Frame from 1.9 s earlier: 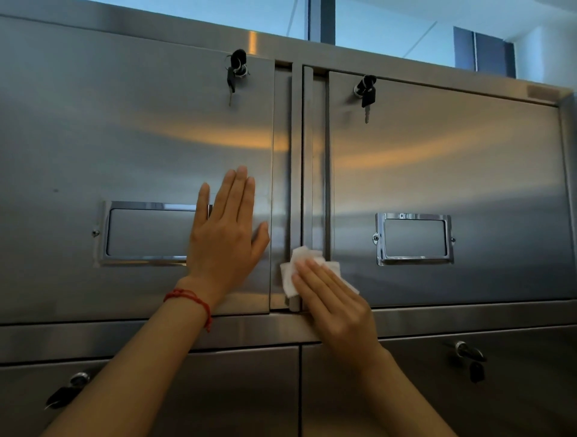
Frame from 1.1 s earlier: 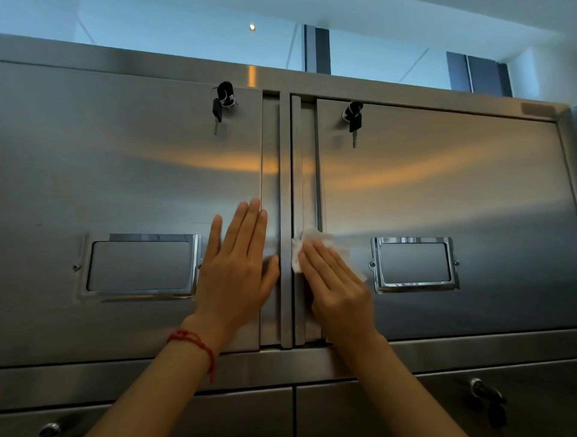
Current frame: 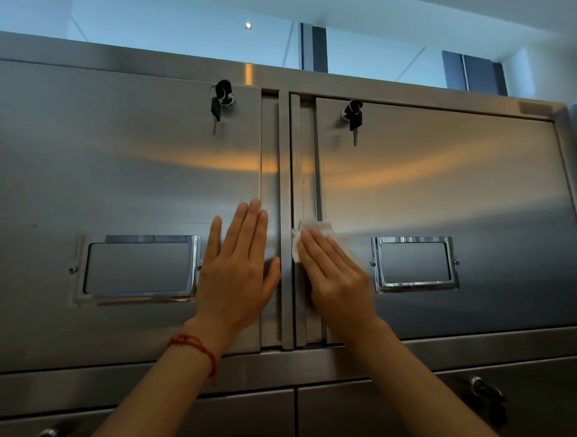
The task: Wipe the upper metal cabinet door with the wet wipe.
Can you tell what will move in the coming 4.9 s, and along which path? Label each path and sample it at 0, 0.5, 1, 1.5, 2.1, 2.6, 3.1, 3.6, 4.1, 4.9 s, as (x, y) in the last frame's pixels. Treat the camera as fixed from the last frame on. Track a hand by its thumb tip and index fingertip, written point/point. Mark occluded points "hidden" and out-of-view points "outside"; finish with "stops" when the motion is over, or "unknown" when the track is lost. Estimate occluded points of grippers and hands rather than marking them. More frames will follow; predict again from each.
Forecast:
white wet wipe: (320, 241) (319, 241) (318, 225) (319, 211) (318, 206) (319, 195) (319, 193) (319, 192) (318, 180) (317, 170)
right hand: (308, 262)/(304, 241) (310, 258)/(304, 238) (308, 243)/(305, 220) (310, 227)/(303, 207) (307, 223)/(303, 204) (307, 222)/(303, 196) (304, 223)/(302, 196) (307, 222)/(303, 193) (304, 209)/(302, 182) (306, 197)/(302, 170)

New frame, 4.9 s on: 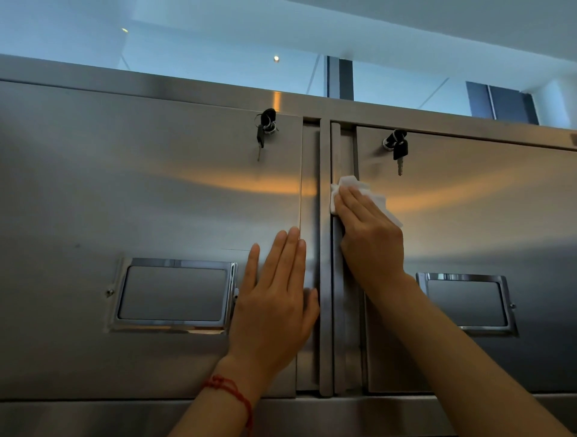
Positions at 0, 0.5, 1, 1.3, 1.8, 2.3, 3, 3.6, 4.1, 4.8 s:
white wet wipe: (358, 197) (358, 197) (358, 197) (357, 178) (358, 193) (360, 225) (360, 276) (364, 327) (364, 338) (365, 344)
right hand: (344, 225)/(342, 197) (344, 225)/(342, 198) (342, 227)/(341, 199) (347, 205)/(341, 176) (342, 220)/(342, 193) (340, 256)/(342, 227) (347, 297)/(341, 273) (340, 351)/(342, 321) (341, 362)/(342, 332) (343, 373)/(343, 340)

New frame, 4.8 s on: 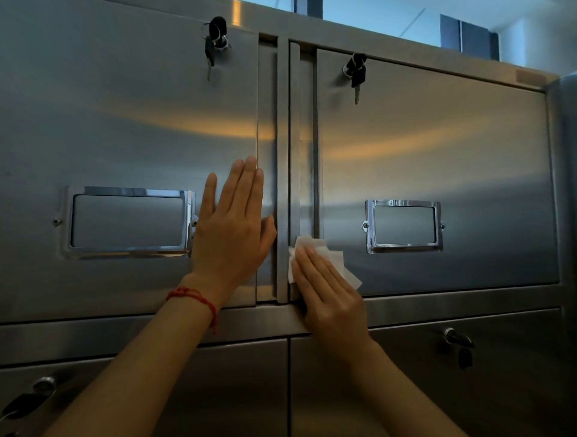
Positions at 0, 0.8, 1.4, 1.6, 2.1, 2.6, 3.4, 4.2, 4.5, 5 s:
white wet wipe: (317, 262) (318, 255) (317, 198) (315, 179) (315, 137) (314, 102) (313, 78) (314, 70) (314, 74) (314, 84)
right hand: (298, 287)/(298, 260) (298, 272)/(298, 249) (306, 212)/(300, 190) (309, 196)/(299, 173) (301, 165)/(297, 137) (302, 127)/(295, 98) (304, 99)/(292, 74) (307, 88)/(292, 63) (306, 91)/(292, 63) (304, 109)/(293, 84)

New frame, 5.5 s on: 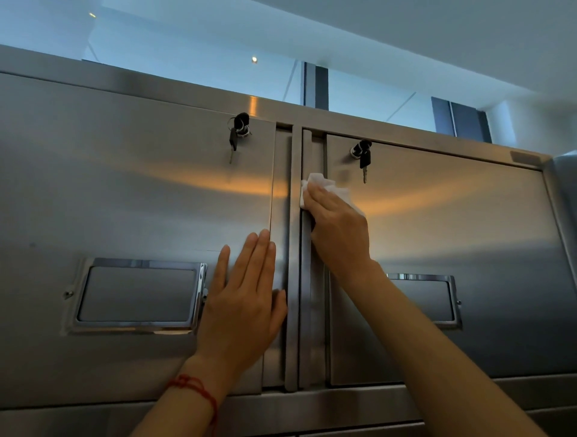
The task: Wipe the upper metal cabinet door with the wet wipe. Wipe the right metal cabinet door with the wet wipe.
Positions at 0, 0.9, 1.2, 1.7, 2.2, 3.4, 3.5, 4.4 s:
white wet wipe: (325, 194) (326, 262) (327, 279) (324, 293) (349, 320) hidden hidden hidden
left hand: (280, 287)/(267, 244) (284, 284)/(268, 242) (284, 285)/(268, 243) (291, 303)/(279, 264) (302, 355)/(295, 311) outside unknown
right hand: (309, 220)/(308, 195) (315, 282)/(309, 259) (313, 306)/(308, 279) (321, 333)/(313, 297) (345, 358)/(332, 323) unknown

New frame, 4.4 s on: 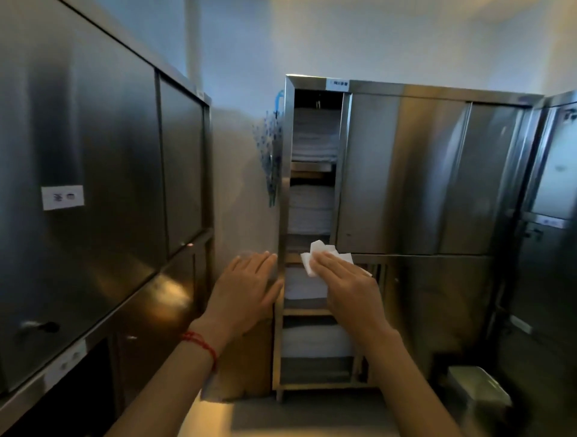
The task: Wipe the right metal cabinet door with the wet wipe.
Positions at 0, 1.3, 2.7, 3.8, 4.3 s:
white wet wipe: (326, 259) (461, 286) (529, 251) (542, 223) (539, 215)
left hand: (283, 276)/(278, 246) (429, 291)/(427, 282) (504, 253)/(505, 247) (522, 224)/(526, 217) (522, 223)/(525, 210)
right hand: (320, 294)/(314, 265) (454, 312)/(450, 288) (519, 270)/(519, 252) (538, 239)/(534, 223) (535, 227)/(532, 215)

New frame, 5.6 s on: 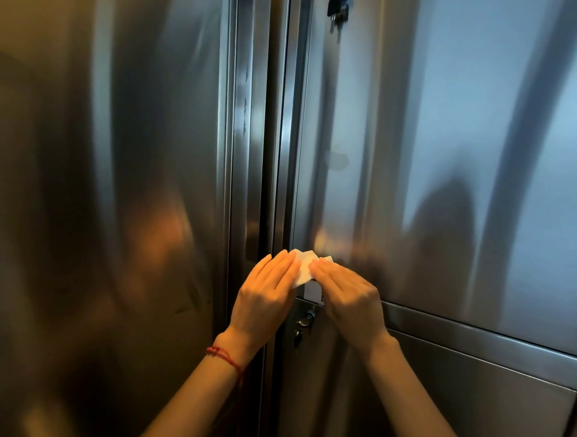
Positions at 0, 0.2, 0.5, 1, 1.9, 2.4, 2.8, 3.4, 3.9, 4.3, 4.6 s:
white wet wipe: (309, 267) (307, 254) (311, 241) (303, 213) (306, 137) (300, 110) (297, 116) (293, 108) (292, 106) (292, 100) (293, 92)
left hand: (296, 292)/(296, 262) (306, 280)/(306, 253) (319, 257)/(314, 237) (290, 234)/(296, 210) (296, 138)/(305, 133) (293, 117)/(299, 105) (292, 132)/(297, 118) (292, 135)/(301, 118) (289, 129)/(299, 121) (290, 125)/(303, 113) (290, 120)/(304, 107)
right hand: (317, 281)/(314, 262) (312, 274)/(311, 254) (316, 252)/(316, 238) (337, 221)/(333, 203) (341, 154)/(347, 135) (342, 159)/(346, 133) (342, 153)/(347, 132) stops

